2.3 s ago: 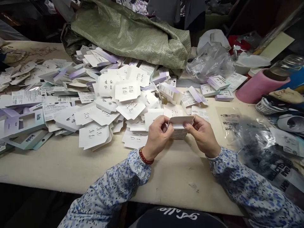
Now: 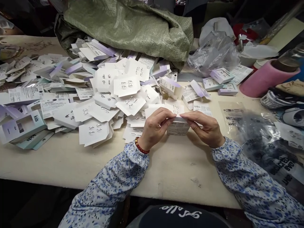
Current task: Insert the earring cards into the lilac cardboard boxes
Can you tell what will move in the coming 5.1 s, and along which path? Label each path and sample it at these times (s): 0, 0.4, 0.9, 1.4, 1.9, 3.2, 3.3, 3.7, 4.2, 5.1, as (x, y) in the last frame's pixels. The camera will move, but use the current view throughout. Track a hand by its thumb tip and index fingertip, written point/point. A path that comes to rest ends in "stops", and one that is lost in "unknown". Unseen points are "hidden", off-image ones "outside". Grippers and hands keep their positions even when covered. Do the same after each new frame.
lilac cardboard box: (179, 125) (178, 125) (178, 125) (178, 125) (178, 124) (177, 114) (178, 116) (208, 98) (241, 88) (241, 88)
lilac cardboard box: (203, 109) (203, 109) (203, 109) (203, 109) (203, 109) (203, 109) (203, 109) (203, 109) (203, 114) (185, 148)
left hand: (173, 118)/(177, 117) (173, 122)/(177, 120) (175, 125)/(173, 118) (175, 125)/(169, 116) (173, 122)/(166, 115) (174, 122)/(172, 118) (175, 123)/(172, 119) (179, 126)/(180, 127) (180, 131)/(179, 134) (171, 123)/(172, 123)
right hand: (188, 122)/(181, 116) (187, 125)/(184, 122) (186, 126)/(184, 119) (186, 124)/(183, 116) (186, 125)/(183, 116) (183, 129)/(189, 115) (185, 122)/(186, 120) (218, 97)/(212, 101) (204, 125)/(203, 114) (181, 113)/(182, 117)

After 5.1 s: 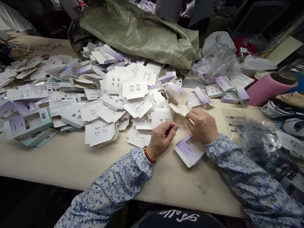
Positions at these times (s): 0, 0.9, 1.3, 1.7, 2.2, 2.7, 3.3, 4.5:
lilac cardboard box: (189, 151) (189, 151) (189, 151) (189, 151) (189, 151) (202, 133) (199, 132) (186, 127)
white earring card: (181, 110) (183, 123) (187, 125) (189, 126) (203, 123) (233, 128) (221, 152) hidden
left hand: (177, 127)/(178, 127) (181, 126)/(178, 128) (189, 143)/(183, 112) (188, 136)/(183, 116) (195, 148)/(193, 118) (190, 133)/(190, 131) (193, 142)/(199, 137) (181, 123)/(184, 124)
right hand: (186, 118)/(186, 122) (191, 127)/(189, 127) (195, 125)/(193, 130) (191, 131)/(194, 120) (193, 129)/(204, 109) (229, 138)/(227, 117) (209, 154)/(216, 138) (181, 123)/(185, 118)

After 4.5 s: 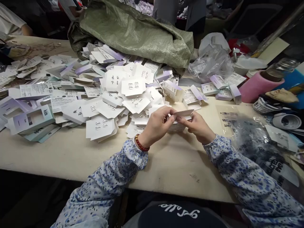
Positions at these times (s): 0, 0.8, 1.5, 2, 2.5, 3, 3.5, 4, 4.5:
lilac cardboard box: (181, 120) (181, 118) (180, 116) (181, 120) (181, 124) (180, 125) (180, 126) (184, 120) (176, 112)
left hand: (177, 117)/(179, 118) (176, 114)/(170, 112) (176, 114)/(173, 110) (176, 121)/(177, 119) (176, 122)/(174, 120) (177, 118)/(178, 116) (177, 124)/(179, 121) (166, 115)/(167, 112) (173, 116)/(167, 117)
right hand: (177, 116)/(181, 113) (187, 115)/(191, 113) (184, 116)/(187, 112) (191, 113)/(192, 113) (186, 113)/(186, 120) (187, 118)/(181, 116) (187, 126)/(187, 123) (189, 126)/(190, 118) (183, 122)/(181, 122)

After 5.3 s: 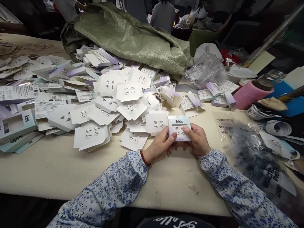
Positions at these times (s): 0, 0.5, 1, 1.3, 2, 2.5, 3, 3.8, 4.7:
lilac cardboard box: (180, 129) (179, 123) (176, 124) (174, 122) (228, 87) stops
lilac cardboard box: (195, 100) (195, 100) (195, 100) (195, 100) (195, 100) (193, 110) (182, 141) (181, 154) (181, 154)
white earring card: (156, 123) (156, 123) (156, 123) (156, 123) (156, 123) (156, 123) (157, 123) (176, 128) (178, 133)
left hand: (179, 132)/(176, 135) (176, 137)/(167, 116) (175, 136)/(175, 123) (174, 136)/(175, 124) (174, 136)/(177, 134) (170, 133)/(172, 124) (151, 119)/(146, 117) (168, 126)/(167, 123) (174, 131)/(170, 127)
right hand: (182, 126)/(179, 128) (185, 124)/(181, 124) (184, 125)/(179, 127) (182, 127)/(178, 130) (195, 108)/(196, 104) (206, 117)/(201, 111) (192, 140)/(187, 140) (184, 134)/(182, 127) (185, 136)/(182, 136)

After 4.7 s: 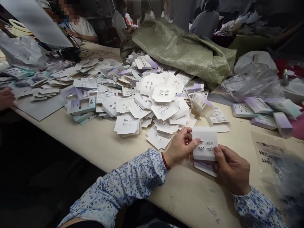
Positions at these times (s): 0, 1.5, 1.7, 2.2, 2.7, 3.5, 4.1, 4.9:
lilac cardboard box: (205, 168) (205, 168) (205, 168) (205, 168) (205, 168) (209, 155) (218, 134) (222, 153)
white earring card: (205, 144) (211, 149) (211, 148) (208, 149) (212, 151) (247, 140) (255, 116) (233, 170)
left hand: (203, 141)/(197, 135) (211, 168)/(212, 129) (211, 166)/(211, 130) (199, 157)/(212, 135) (204, 159)/(213, 134) (200, 171)/(214, 147) (205, 129)/(208, 128) (205, 155)/(213, 150)
right hand: (214, 150)/(209, 148) (222, 150)/(219, 157) (222, 150)/(218, 159) (210, 160)/(222, 134) (212, 163)/(223, 139) (233, 150)/(255, 131) (251, 123)/(259, 108) (232, 181)/(230, 159)

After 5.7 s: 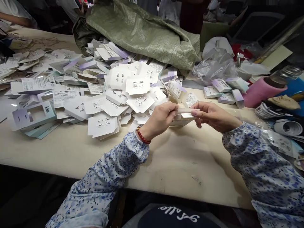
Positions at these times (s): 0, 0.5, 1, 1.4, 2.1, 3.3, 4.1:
lilac cardboard box: (183, 117) (182, 116) (185, 118) (184, 118) (186, 121) stops
left hand: (174, 111)/(179, 115) (179, 112)/(176, 114) (179, 112)/(176, 110) (179, 111)/(175, 110) (183, 121)/(182, 120) (180, 119)/(183, 117) (186, 120)/(182, 117)
right hand: (190, 112)/(191, 114) (185, 112)/(186, 113) (192, 113)/(195, 113) (192, 119)/(192, 118) (194, 109)/(190, 121) (193, 119)/(188, 117) (195, 119)/(191, 119)

